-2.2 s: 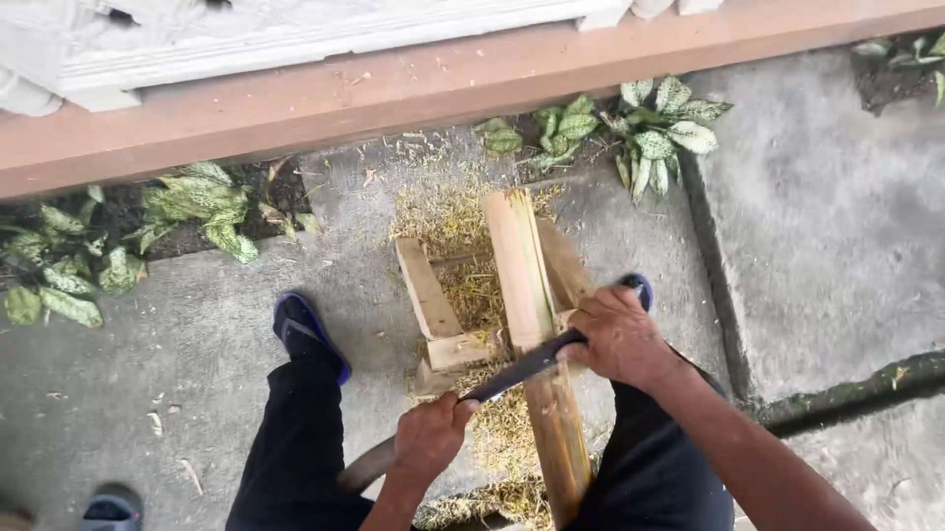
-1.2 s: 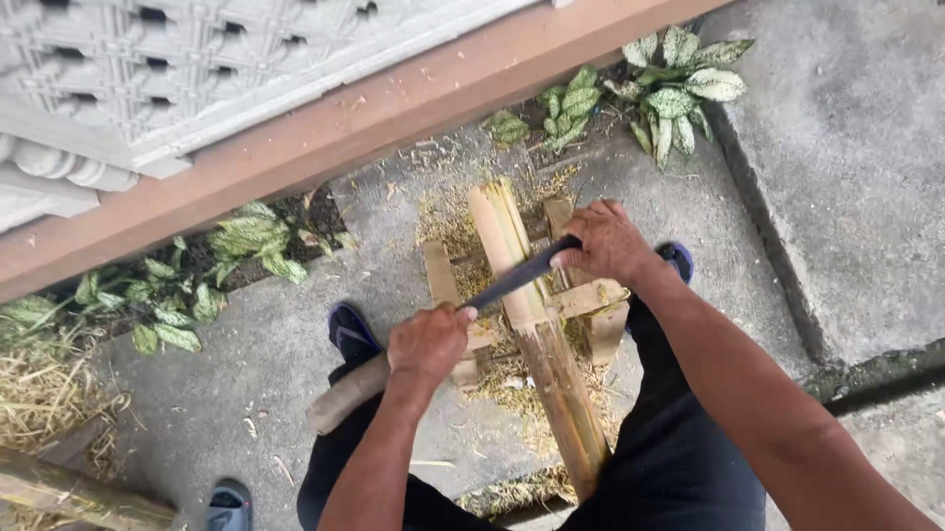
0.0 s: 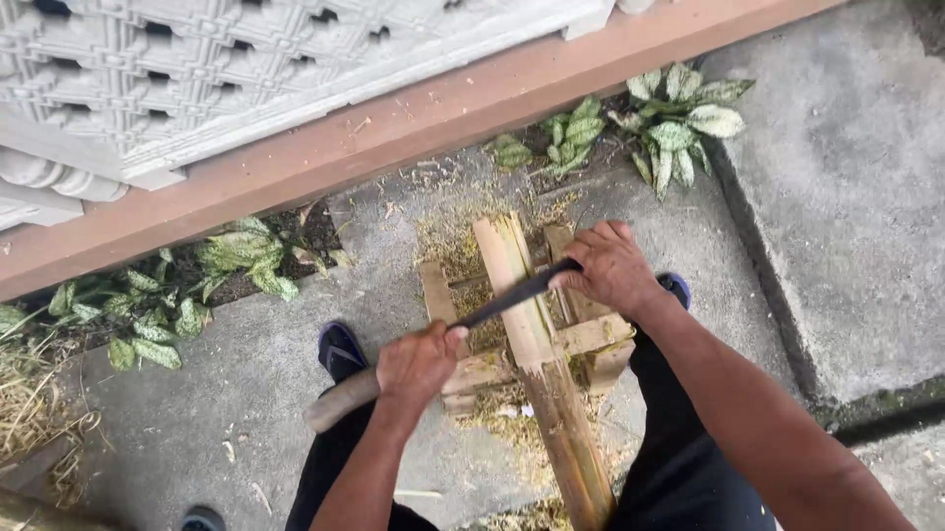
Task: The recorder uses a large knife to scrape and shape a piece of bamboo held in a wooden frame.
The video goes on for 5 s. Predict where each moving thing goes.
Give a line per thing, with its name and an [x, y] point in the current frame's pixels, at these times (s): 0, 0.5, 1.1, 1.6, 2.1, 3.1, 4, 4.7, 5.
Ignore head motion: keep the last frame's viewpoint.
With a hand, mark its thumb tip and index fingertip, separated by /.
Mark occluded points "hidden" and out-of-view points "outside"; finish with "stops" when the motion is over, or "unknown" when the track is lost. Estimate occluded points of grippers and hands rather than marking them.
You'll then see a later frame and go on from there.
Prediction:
machete with wooden handle: [470, 320] [488, 380] [493, 362] [480, 297] [459, 268] [475, 269] [490, 272] [496, 264] [500, 258]
left hand: [463, 328]/[442, 347] [482, 396]/[466, 387] [445, 384]/[417, 388] [428, 300]/[397, 317] [410, 270]/[394, 282] [419, 289]/[404, 290] [428, 278]/[421, 283] [443, 282]/[424, 302] [439, 283]/[427, 291]
right hand: [552, 287]/[567, 260] [585, 340]/[597, 314] [602, 320]/[597, 301] [585, 254]/[574, 242] [564, 229]/[559, 218] [574, 212]/[563, 197] [598, 193]/[589, 180] [586, 202]/[584, 193] [597, 195]/[596, 196]

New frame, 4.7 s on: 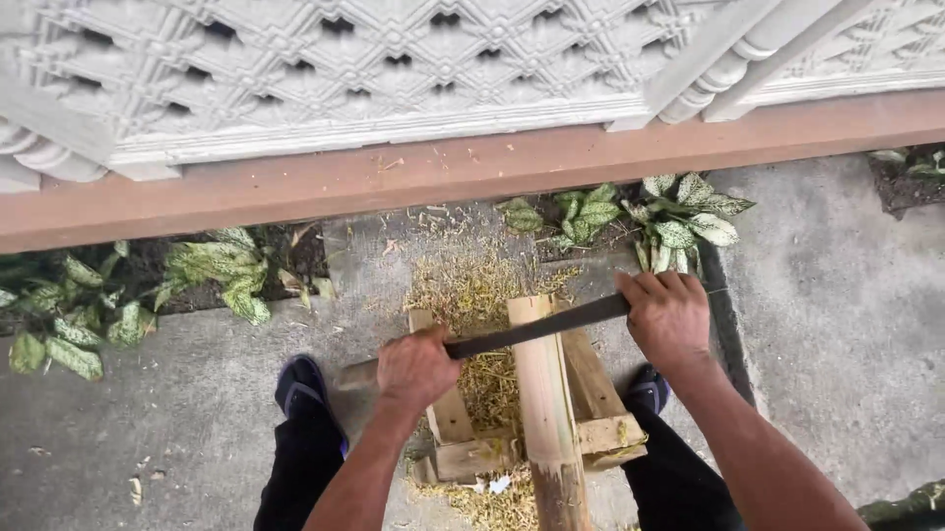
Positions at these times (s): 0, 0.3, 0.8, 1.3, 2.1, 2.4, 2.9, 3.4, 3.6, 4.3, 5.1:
machete with wooden handle: [524, 332] [526, 325] [516, 335] [515, 305] [525, 339] [517, 327] [499, 318] [426, 380] [426, 432] [401, 513] [395, 479]
partly scraped bamboo pole: [549, 428] [549, 428] [549, 428] [549, 428] [549, 428] [549, 428] [549, 428] [549, 428] [549, 428] [572, 465] [543, 442]
left hand: [465, 340]/[438, 355] [458, 338]/[441, 343] [455, 329]/[437, 330] [464, 317]/[442, 330] [459, 332]/[443, 337] [468, 336]/[442, 345] [455, 324]/[438, 334] [453, 464]/[452, 467] [458, 502]/[460, 501] outside [434, 498]/[440, 503]
right hand: [627, 289]/[625, 279] [635, 283]/[632, 282] [630, 298]/[623, 291] [627, 278]/[620, 268] [633, 313]/[623, 295] [626, 290]/[628, 280] [617, 272]/[621, 243] [535, 287]/[565, 250] [545, 394]/[533, 350] [560, 518]/[588, 460] [524, 523]/[576, 463]

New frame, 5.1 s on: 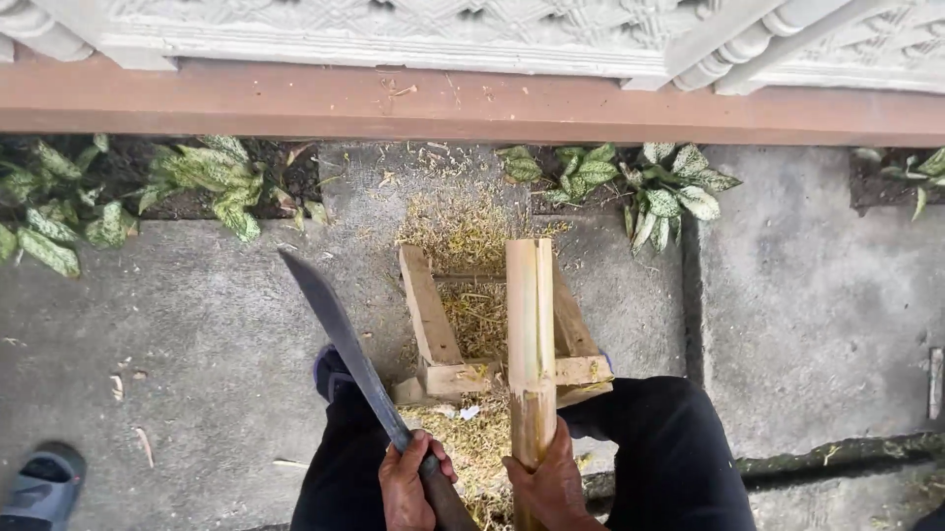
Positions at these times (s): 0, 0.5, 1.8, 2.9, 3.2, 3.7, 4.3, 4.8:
machete with wooden handle: [384, 410] [384, 453] [426, 438] [495, 258] [494, 273] [505, 364] [490, 269] [495, 392]
partly scraped bamboo pole: [532, 386] [534, 392] [526, 408] stops
left hand: [421, 430]/[426, 436] [422, 468]/[427, 472] [440, 473]/[461, 487] [481, 268]/[452, 277] [483, 287]/[448, 301] [490, 381]/[456, 390] [478, 280]/[441, 293] [475, 404]/[437, 410]
right hand: [505, 460]/[559, 410] [532, 448]/[571, 413] [697, 406]/[691, 394] [585, 242]/[596, 229] [581, 257]/[597, 242] [592, 346]/[606, 323] [586, 264]/[600, 243] [581, 383]/[597, 353]

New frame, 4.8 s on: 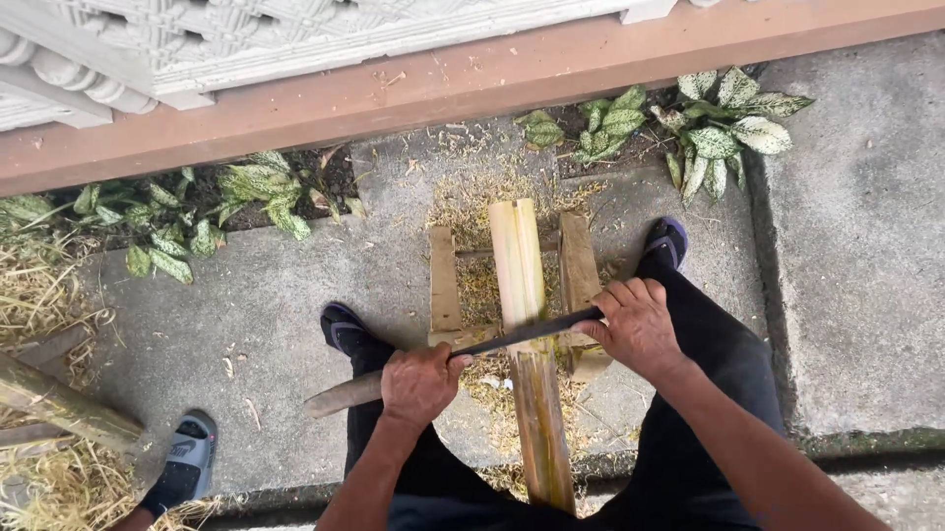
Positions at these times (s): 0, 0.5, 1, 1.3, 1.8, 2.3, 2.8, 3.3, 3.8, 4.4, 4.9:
machete with wooden handle: [490, 345] [476, 260] [465, 289] [461, 302] [466, 303] [475, 349] [467, 332] [469, 313] [464, 300] [488, 352] [498, 353]
left hand: [469, 357]/[440, 364] [456, 272]/[431, 288] [459, 309]/[431, 326] [461, 312]/[431, 339] [459, 317]/[431, 336] [465, 350]/[436, 363] [456, 342]/[427, 359] [452, 330]/[427, 347] [455, 319]/[437, 328] [480, 358]/[458, 361] [487, 369]/[467, 372]
right hand: [573, 331]/[596, 300] [556, 237]/[582, 219] [556, 272]/[579, 246] [561, 277]/[581, 247] [559, 280]/[577, 253] [573, 320]/[590, 291] [559, 305]/[580, 279] [552, 297]/[574, 273] [673, 312]/[702, 275] [700, 321]/[729, 289] [699, 321]/[724, 293]

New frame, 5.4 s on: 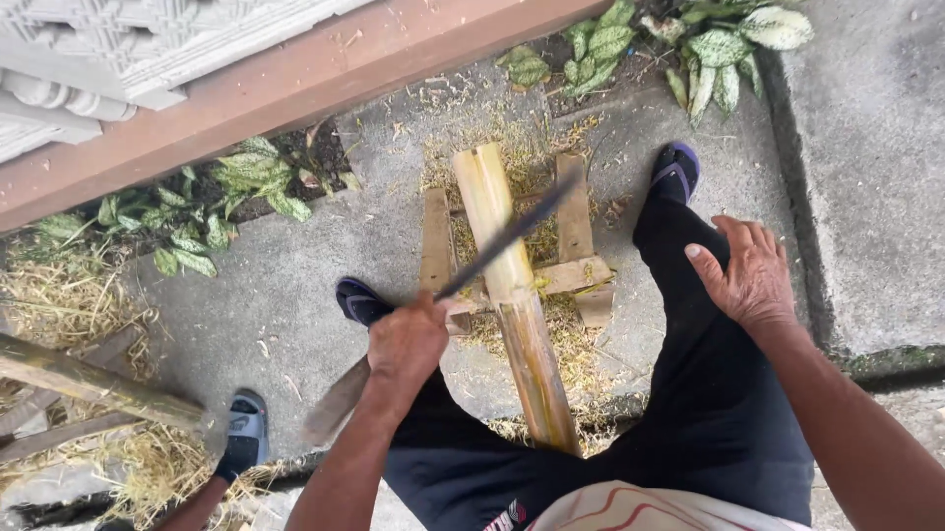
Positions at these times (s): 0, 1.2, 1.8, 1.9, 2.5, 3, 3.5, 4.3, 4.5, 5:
machete with wooden handle: [446, 292] [498, 298] [487, 321] [486, 317] [490, 315] [481, 280] [455, 195] [460, 221] [453, 189] [459, 224]
left hand: [449, 312]/[429, 320] [485, 317]/[471, 325] [448, 343]/[432, 309] [443, 345]/[413, 326] [434, 319]/[404, 323] [417, 271]/[394, 277] [404, 226]/[379, 235] [403, 220]/[375, 242] [400, 212]/[373, 230] [398, 243]/[372, 251]
right hand: [687, 251]/[716, 221] [685, 246]/[712, 215] [578, 293]/[561, 267] [575, 291]/[560, 260] [558, 307]/[567, 264] [554, 262]/[561, 220] [530, 181]/[538, 137] [534, 200]/[541, 158] [527, 161]/[536, 122] [534, 151]/[533, 138]

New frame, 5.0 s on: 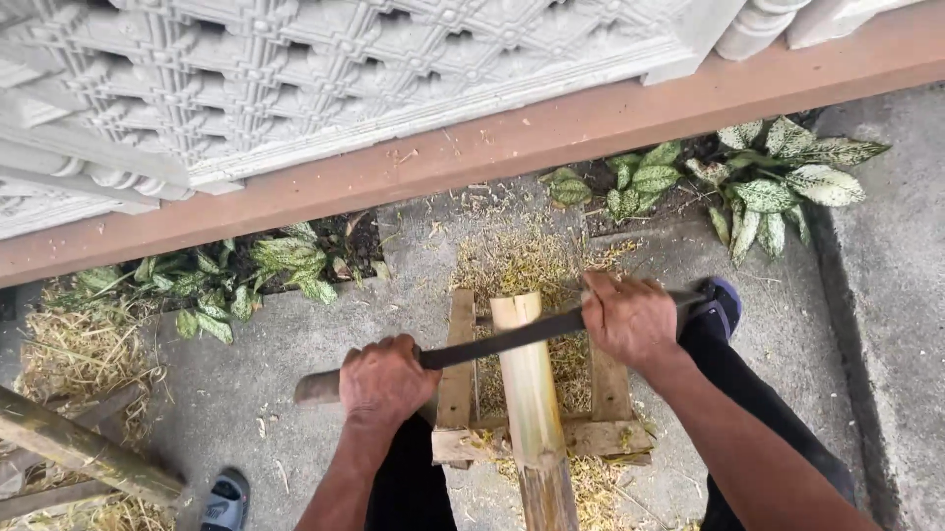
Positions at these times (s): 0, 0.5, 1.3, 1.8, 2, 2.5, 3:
machete with wooden handle: [499, 342] [500, 323] [484, 300] [480, 314] [484, 319] [480, 291] [494, 319]
left hand: [432, 352]/[404, 357] [432, 343]/[410, 344] [429, 332]/[406, 340] [427, 320]/[400, 335] [423, 323]/[403, 329] [428, 318]/[406, 330] [431, 347]/[410, 355]
right hand: [586, 281]/[584, 261] [590, 254]/[593, 237] [590, 263]/[589, 238] [587, 264]/[588, 250] [583, 262]/[585, 240] [583, 239]/[586, 221] [594, 262]/[596, 235]

